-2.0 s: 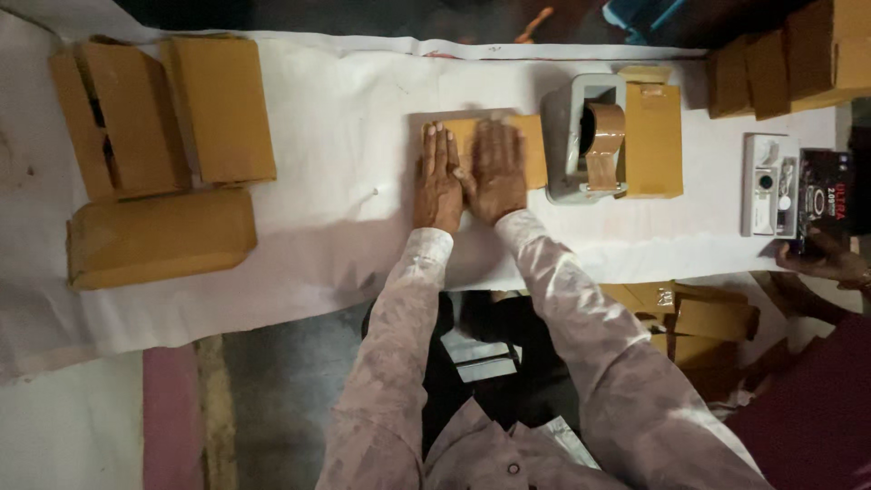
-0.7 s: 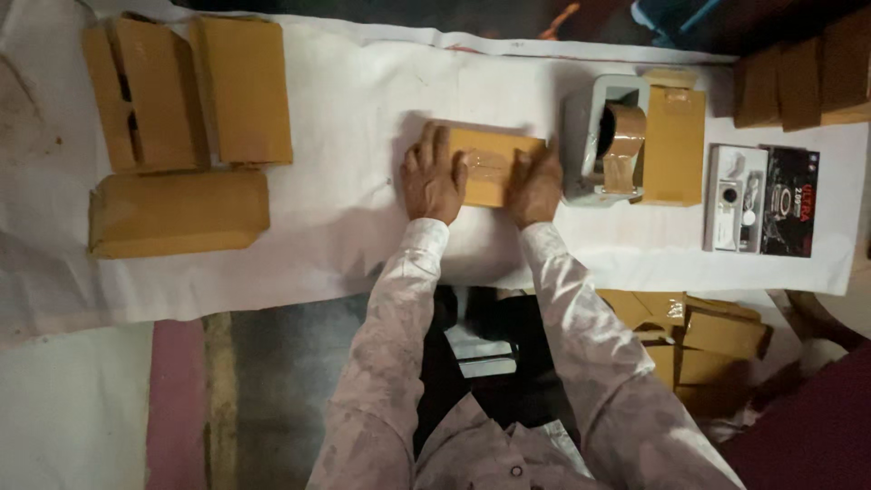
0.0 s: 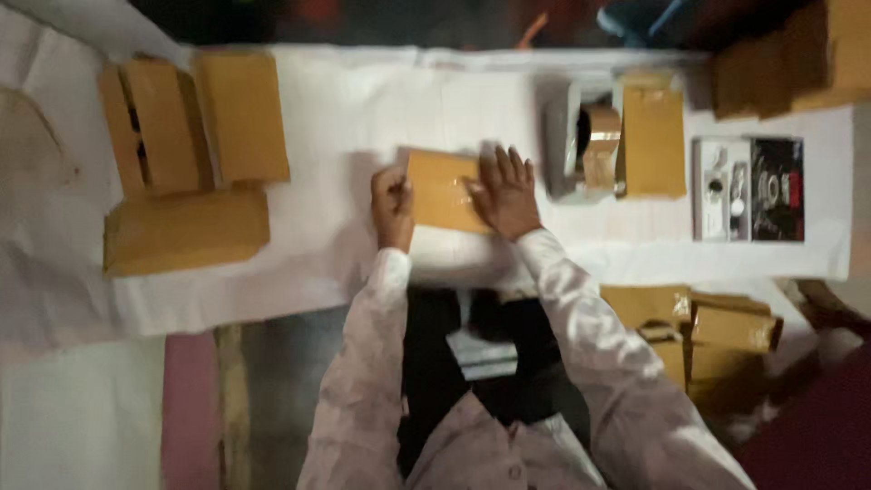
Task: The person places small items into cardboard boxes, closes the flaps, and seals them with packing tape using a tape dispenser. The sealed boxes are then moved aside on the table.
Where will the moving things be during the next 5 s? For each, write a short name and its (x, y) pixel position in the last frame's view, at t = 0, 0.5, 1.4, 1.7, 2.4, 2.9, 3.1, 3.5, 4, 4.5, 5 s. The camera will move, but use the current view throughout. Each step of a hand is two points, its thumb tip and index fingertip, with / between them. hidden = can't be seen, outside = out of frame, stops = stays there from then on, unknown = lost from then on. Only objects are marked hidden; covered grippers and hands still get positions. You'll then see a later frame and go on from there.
taped brown cardboard box: (459, 192) (472, 192) (473, 194) (476, 183) (480, 163) (490, 162) (495, 169) (493, 168) (488, 173) (487, 187) (484, 184)
left hand: (410, 186)/(402, 177) (435, 166)/(431, 148) (430, 161)/(421, 153) (440, 197)/(422, 191) (494, 173)/(475, 111) (482, 151)/(445, 135) (471, 148)/(455, 142) (468, 145)/(450, 146) (454, 140)/(441, 146) (467, 165)/(444, 156) (461, 159)/(446, 160)
right hand: (476, 188)/(487, 163) (436, 204)/(440, 161) (521, 198)/(535, 188) (519, 134)/(534, 126) (514, 161)/(512, 149) (488, 166)/(503, 134) (479, 154)/(500, 134) (476, 142)/(497, 138) (489, 155)/(515, 138) (494, 139)/(509, 143) (466, 165)/(481, 155)

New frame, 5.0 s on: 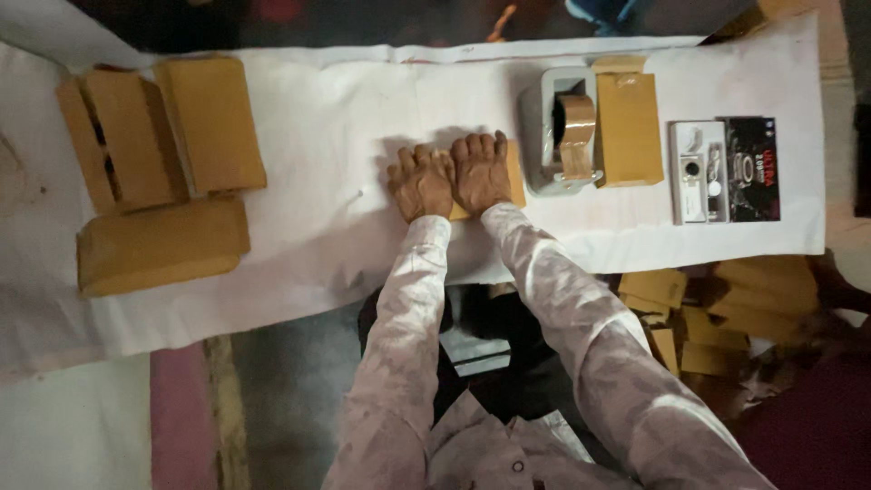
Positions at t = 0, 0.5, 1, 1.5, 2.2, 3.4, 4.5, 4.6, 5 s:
taped brown cardboard box: (464, 178) (465, 184) (459, 191) (472, 221) (715, 62) stops
brown cardboard box with flaps: (122, 140) (122, 140) (122, 140) (122, 140) (122, 140) (141, 99) (453, 169) (455, 158) (459, 162)
left hand: (441, 155)/(426, 157) (446, 153)/(420, 153) (428, 151)/(407, 144) (385, 192)/(363, 192) (387, 193)/(353, 190) (191, 168)/(167, 157) (436, 176)/(414, 130) (427, 168)/(411, 124) (430, 157)/(446, 118)
right hand: (447, 161)/(461, 150) (454, 147)/(486, 141) (458, 204)/(491, 154) (504, 250)/(503, 231) (675, 144)/(682, 136) (471, 224)/(474, 218) (490, 158)/(505, 129) (496, 165)/(507, 131) (518, 157)/(520, 131)

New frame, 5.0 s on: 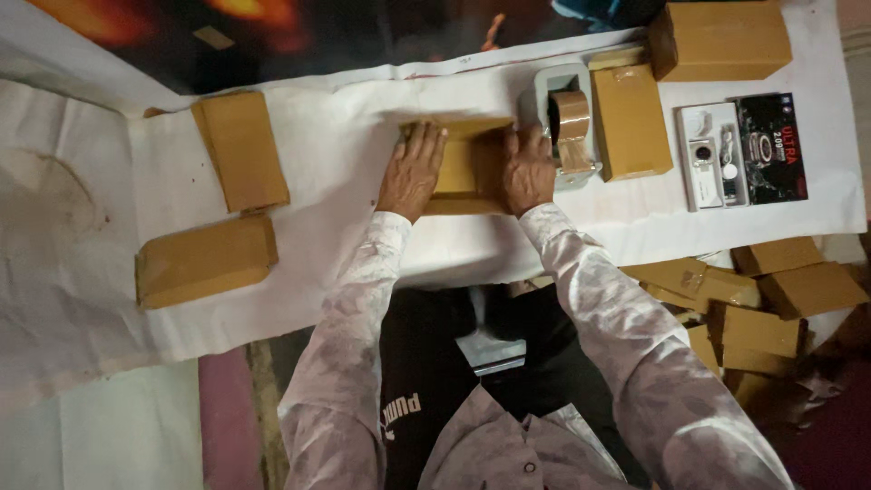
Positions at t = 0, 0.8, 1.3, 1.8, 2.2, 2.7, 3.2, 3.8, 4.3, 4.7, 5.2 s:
black ULTRA smartwatch box: (772, 148) (772, 148) (772, 148) (784, 135) (776, 153) (803, 162) (689, 127) (470, 159) (480, 152) stops
white tray with smartwatch: (712, 155) (712, 155) (712, 155) (712, 155) (712, 155) (712, 155) (712, 155) (712, 155) (712, 155) (759, 145) (846, 124)
left hand: (428, 162)/(439, 125) (458, 201)/(441, 129) (460, 199)/(442, 125) (464, 198)/(445, 124) (456, 199)/(441, 127) (458, 195)/(441, 125) (450, 194)/(434, 126) (457, 200)/(430, 115) stops
right hand: (516, 157)/(517, 132) (529, 161)/(528, 133) (704, 160)/(714, 149) (777, 169)/(814, 161) (758, 180)/(819, 186) (808, 177)/(847, 178) (720, 157)/(737, 138) (469, 139)/(485, 120) (650, 180)/(704, 157) (713, 177)/(780, 173) (802, 166)/outside

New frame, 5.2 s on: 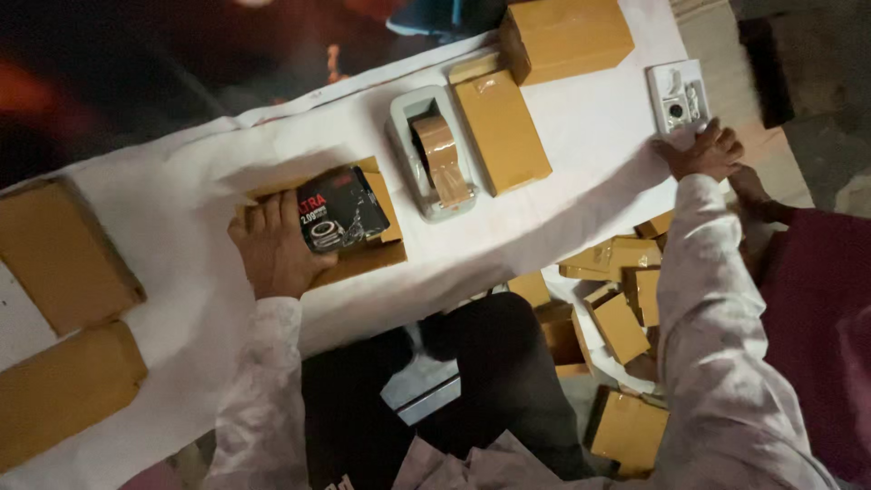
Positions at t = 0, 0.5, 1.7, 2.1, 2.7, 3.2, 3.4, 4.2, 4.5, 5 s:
brown cardboard box with flaps: (329, 225) (329, 225) (328, 234) (322, 247) (328, 242) (308, 241) (309, 238) (315, 240) (312, 236) (317, 242)
black ULTRA smartwatch box: (336, 211) (333, 212) (332, 221) (326, 240) (329, 244) (305, 246) (305, 246) hidden hidden hidden
white tray with smartwatch: (679, 103) (673, 125) (673, 125) (673, 125) (673, 125) (673, 125) (673, 125) hidden hidden hidden
left hand: (333, 259)/(289, 192) (334, 258)/(289, 193) (329, 268)/(285, 198) (320, 279)/(284, 208) (322, 276)/(287, 229) (305, 258)/(266, 225) (317, 285)/(238, 223) (329, 271)/(284, 219) (338, 277)/(310, 238) (350, 279)/(314, 225)
right hand: (656, 143)/(719, 117) (564, 49)/(553, 60) (493, 155)/(511, 127) (374, 263)/(383, 225) (391, 237)/(399, 229) (326, 274)/(335, 230) (342, 272)/(351, 232) (349, 250)/(357, 206) stops

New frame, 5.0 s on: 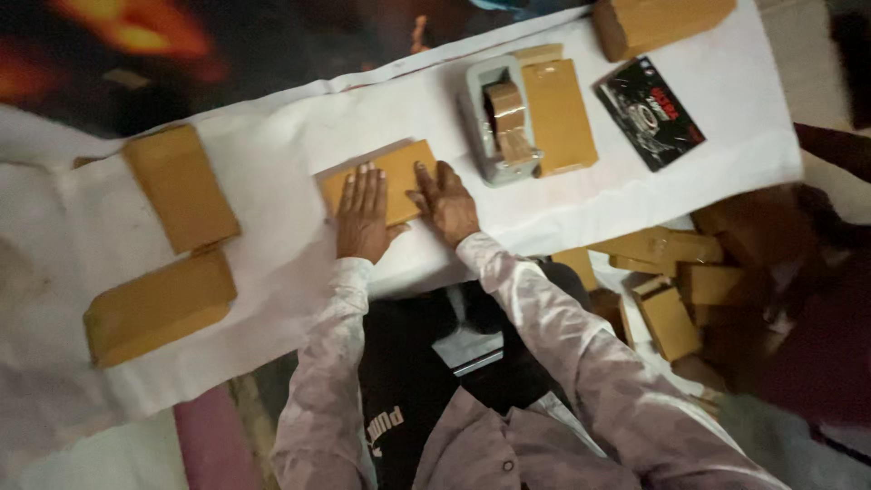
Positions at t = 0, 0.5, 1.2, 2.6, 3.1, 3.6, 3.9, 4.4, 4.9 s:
left hand: (406, 227)/(380, 172) (403, 218)/(387, 168) (405, 217)/(378, 163) (404, 215)/(376, 162) (406, 214)/(377, 160) (399, 211)/(361, 158) (399, 208)/(360, 158) (398, 209)/(374, 157) (400, 209)/(377, 158)
right hand: (411, 193)/(418, 161) (531, 149)/(542, 144) (529, 128)/(523, 128) (527, 172)/(534, 181) (518, 196)/(515, 192) (416, 162)/(422, 162) (416, 157)/(431, 158) (428, 146)/(441, 141) (409, 145)/(439, 157)

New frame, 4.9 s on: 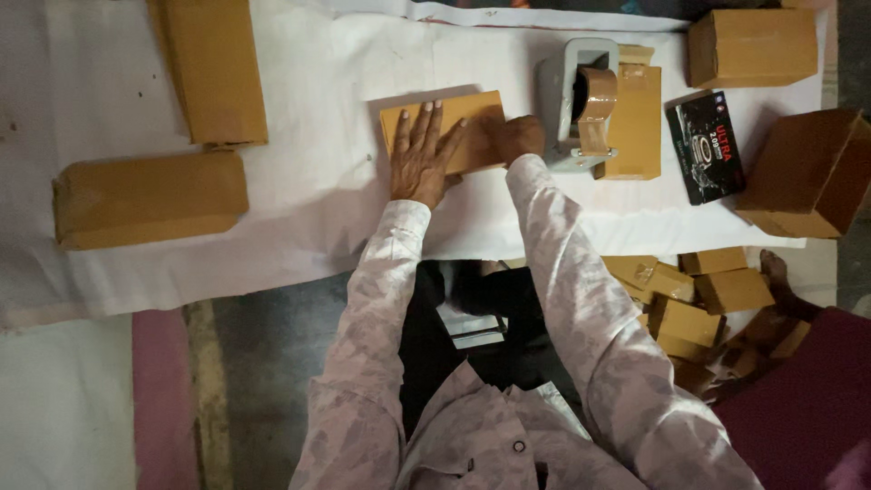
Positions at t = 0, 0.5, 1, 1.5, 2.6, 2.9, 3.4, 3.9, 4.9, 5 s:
left hand: (462, 179)/(464, 118) (462, 179)/(445, 107) (455, 178)/(465, 116) (456, 177)/(445, 105) (461, 181)/(460, 119) (460, 179)/(460, 122) (460, 162)/(439, 116) (447, 159)/(414, 117) (445, 191)/(452, 143) (444, 191)/(449, 150)
right hand: (486, 117)/(507, 140) (494, 118)/(501, 137) (478, 121)/(498, 134) (478, 115)/(497, 130) (481, 119)/(503, 134) (493, 134)/(511, 152) (463, 106)/(487, 74) (462, 95)/(485, 59) (450, 184)/(463, 139) (464, 204)/(475, 156)

